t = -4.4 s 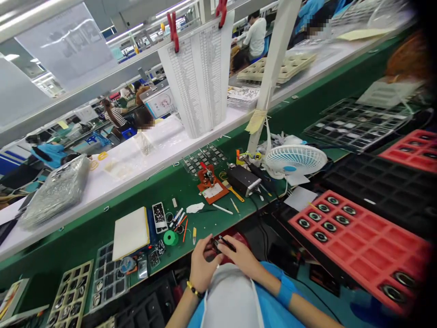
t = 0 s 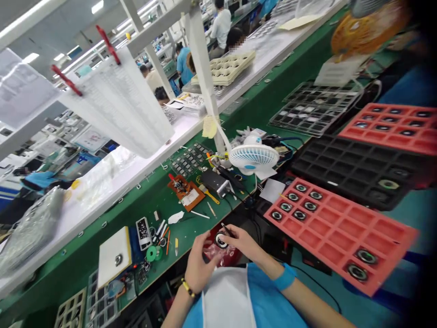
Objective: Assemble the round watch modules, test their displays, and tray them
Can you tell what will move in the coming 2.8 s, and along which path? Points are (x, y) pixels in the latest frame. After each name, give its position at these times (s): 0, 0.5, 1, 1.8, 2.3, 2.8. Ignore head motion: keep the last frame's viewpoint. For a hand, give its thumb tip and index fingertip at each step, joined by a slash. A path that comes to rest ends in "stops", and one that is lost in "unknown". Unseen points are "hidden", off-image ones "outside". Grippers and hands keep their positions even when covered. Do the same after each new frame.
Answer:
round watch module: (221, 241) (196, 261) (187, 278) (180, 288) (177, 294) (174, 297)
thin black hand tool: (228, 231) (205, 253) (197, 271) (197, 273) (196, 275) (193, 278)
left hand: (216, 254)/(210, 233) (204, 272)/(195, 252) (191, 288)/(184, 275) (166, 300)/(176, 278) (157, 304)/(176, 281) (153, 309)/(174, 284)
right hand: (219, 236)/(221, 234) (198, 258)/(195, 253) (186, 287)/(181, 265) (184, 279)/(180, 273) (183, 284)/(178, 277) (181, 288)/(175, 280)

